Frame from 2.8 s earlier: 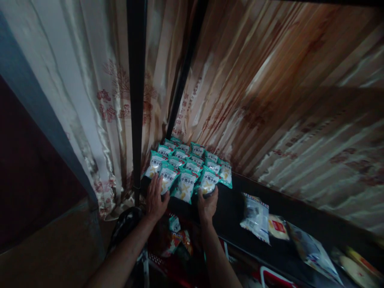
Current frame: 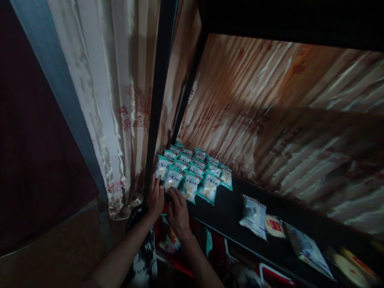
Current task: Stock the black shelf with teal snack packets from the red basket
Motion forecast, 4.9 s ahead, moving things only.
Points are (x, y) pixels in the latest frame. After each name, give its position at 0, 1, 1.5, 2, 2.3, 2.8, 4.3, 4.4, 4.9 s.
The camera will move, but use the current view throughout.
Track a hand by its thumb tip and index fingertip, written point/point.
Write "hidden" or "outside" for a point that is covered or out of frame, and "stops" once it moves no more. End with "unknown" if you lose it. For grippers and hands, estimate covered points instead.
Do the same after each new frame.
left hand: (160, 188)/(159, 178) (161, 181)/(162, 174) (161, 194)/(160, 184) (162, 200)/(162, 186) (164, 201)/(166, 189) (169, 207)/(177, 194) (205, 206)/(206, 194) (206, 202)/(206, 192) (208, 195)/(207, 187)
right hand: (172, 205)/(169, 191) (170, 207)/(166, 193) (167, 205)/(165, 192) (169, 206)/(167, 194) (171, 211)/(168, 199) (190, 207)/(192, 195) (208, 196)/(220, 192) (209, 196)/(222, 193) (209, 191)/(221, 187)

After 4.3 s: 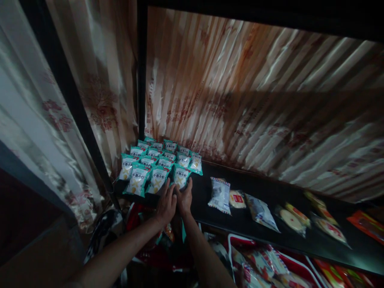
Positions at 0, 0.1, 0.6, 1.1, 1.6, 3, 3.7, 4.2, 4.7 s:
left hand: (173, 195)/(174, 184) (174, 191)/(175, 181) (177, 184)/(177, 176) (179, 183)/(178, 175) (180, 184)/(178, 175) (181, 192)/(187, 179) stops
right hand: (178, 184)/(190, 178) (179, 185)/(191, 179) (179, 180)/(190, 173) (181, 182)/(186, 173) (191, 174)/(190, 170) (200, 157)/(193, 155) unknown

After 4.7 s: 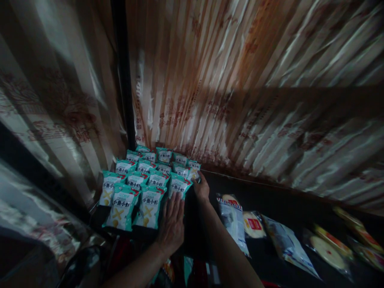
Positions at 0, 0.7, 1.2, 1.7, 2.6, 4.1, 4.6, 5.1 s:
teal snack packet: (188, 269) (188, 269) (188, 269) (188, 269) (188, 269) (182, 260) (181, 258) (164, 261)
left hand: (175, 219)/(185, 200) (177, 219)/(186, 201) (177, 220)/(186, 204) (176, 219)/(185, 204) (178, 220)/(186, 206) (148, 286)/(156, 270) (177, 272)/(179, 266) (155, 266)/(154, 265)
right hand: (193, 178)/(198, 171) (193, 179)/(199, 173) (199, 202)/(198, 193) unknown

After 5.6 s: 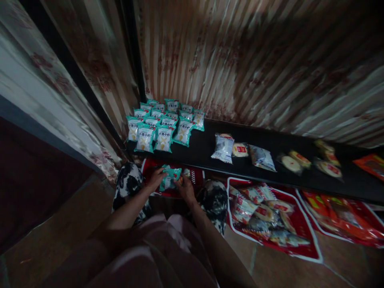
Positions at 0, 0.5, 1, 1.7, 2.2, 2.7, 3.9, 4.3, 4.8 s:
teal snack packet: (170, 178) (177, 173) (185, 167) (181, 165) (183, 163) (182, 168) (192, 172) (190, 167) (187, 165)
left hand: (167, 174)/(167, 175) (173, 165)/(173, 165) (183, 171)/(180, 169) (174, 166)/(176, 169) (176, 167)/(178, 170) unknown
right hand: (175, 179)/(177, 173) (181, 177)/(179, 174) (190, 171)/(186, 172) (193, 174)/(197, 167) (189, 177)/(190, 171) (188, 181)/(187, 172) (198, 178)/(192, 177) (194, 177)/(192, 174) (190, 172)/(188, 172)

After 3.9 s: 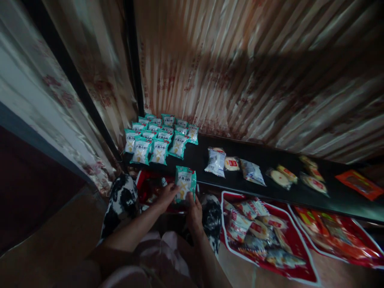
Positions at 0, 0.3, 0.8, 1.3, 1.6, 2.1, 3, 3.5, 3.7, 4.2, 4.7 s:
teal snack packet: (185, 185) (183, 180) (180, 178) (181, 172) (182, 170) (183, 163) (180, 149) stops
left hand: (179, 187)/(178, 185) (178, 184)/(176, 184) (173, 179)/(172, 180) (171, 178)/(171, 175) (172, 176)/(171, 173) (174, 172)/(172, 166) (176, 168)/(177, 159) (175, 170)/(177, 161) (174, 170)/(177, 160) (172, 169)/(177, 161) (167, 158)/(167, 147)
right hand: (191, 192)/(186, 190) (187, 190)/(185, 188) (183, 185)/(181, 185) (183, 182)/(181, 183) (185, 179)/(183, 181) (187, 173)/(185, 175) (185, 157)/(183, 159) (184, 157)/(184, 156) stops

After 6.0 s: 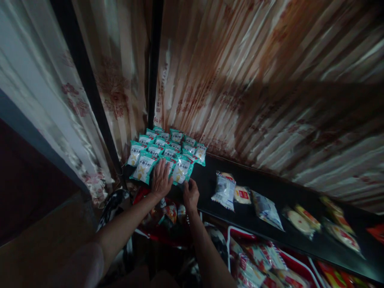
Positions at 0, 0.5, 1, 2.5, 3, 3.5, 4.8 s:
teal snack packet: hidden hidden hidden (159, 207) (163, 206) (173, 207) (167, 224)
left hand: (172, 176)/(169, 163) (173, 189)/(177, 178) (179, 210)/(185, 201) (154, 212)/(156, 210) (160, 207)/(162, 209) (166, 206)/(170, 208) (165, 211)/(164, 212)
right hand: (187, 181)/(187, 179) (189, 187)/(190, 182) (186, 203)/(182, 197) unknown

